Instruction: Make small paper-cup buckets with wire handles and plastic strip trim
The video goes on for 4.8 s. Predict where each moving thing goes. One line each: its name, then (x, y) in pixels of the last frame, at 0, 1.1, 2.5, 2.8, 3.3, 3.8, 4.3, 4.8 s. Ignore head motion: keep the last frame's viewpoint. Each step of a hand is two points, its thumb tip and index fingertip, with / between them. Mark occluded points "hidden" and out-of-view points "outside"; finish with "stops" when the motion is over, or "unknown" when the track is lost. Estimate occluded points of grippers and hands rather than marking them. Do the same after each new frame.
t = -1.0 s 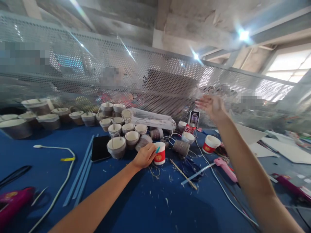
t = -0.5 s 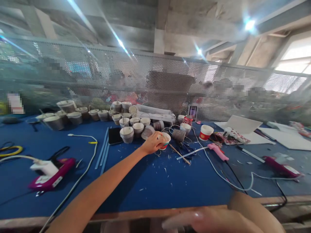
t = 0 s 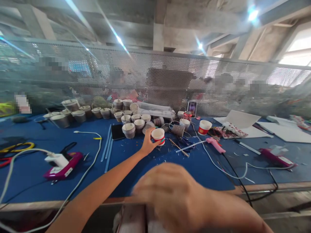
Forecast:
red and white paper cup: (158, 137) (155, 138) (156, 139) (155, 138) (156, 143) stops
blue-handled scissors: (183, 144) (178, 142) (176, 137) (184, 133) (169, 138) stops
left hand: (160, 141)/(155, 129) (155, 138)/(151, 132) (156, 139)/(152, 132) (156, 139)/(152, 132) (156, 142)/(156, 134) (157, 145)/(158, 136) (157, 144)/(159, 140) (157, 144)/(159, 139)
right hand: (144, 224)/(138, 215) (179, 141)/(180, 140) (185, 134)/(171, 134) (178, 132)/(175, 132) (170, 139)/(173, 136) (169, 141)/(172, 139) stops

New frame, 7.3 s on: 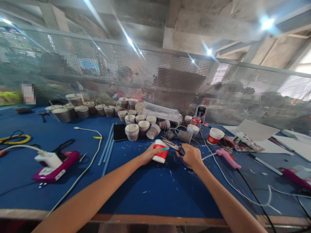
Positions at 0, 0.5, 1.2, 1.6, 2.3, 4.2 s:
red and white paper cup: (160, 151) (161, 152) (160, 152) (159, 151) (160, 151) (165, 147)
left hand: (165, 150)/(165, 147) (166, 151)/(163, 144) (166, 151)/(164, 144) (165, 152)/(160, 142) (166, 154)/(162, 141) unknown

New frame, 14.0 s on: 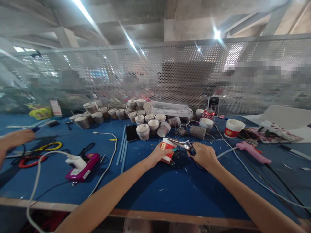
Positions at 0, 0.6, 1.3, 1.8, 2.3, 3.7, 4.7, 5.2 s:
left hand: (176, 150)/(172, 146) (176, 150)/(170, 145) (174, 152)/(167, 145) (174, 153)/(169, 144) (174, 152)/(166, 143) (173, 151)/(167, 143) (175, 152)/(168, 144) (174, 149)/(170, 141)

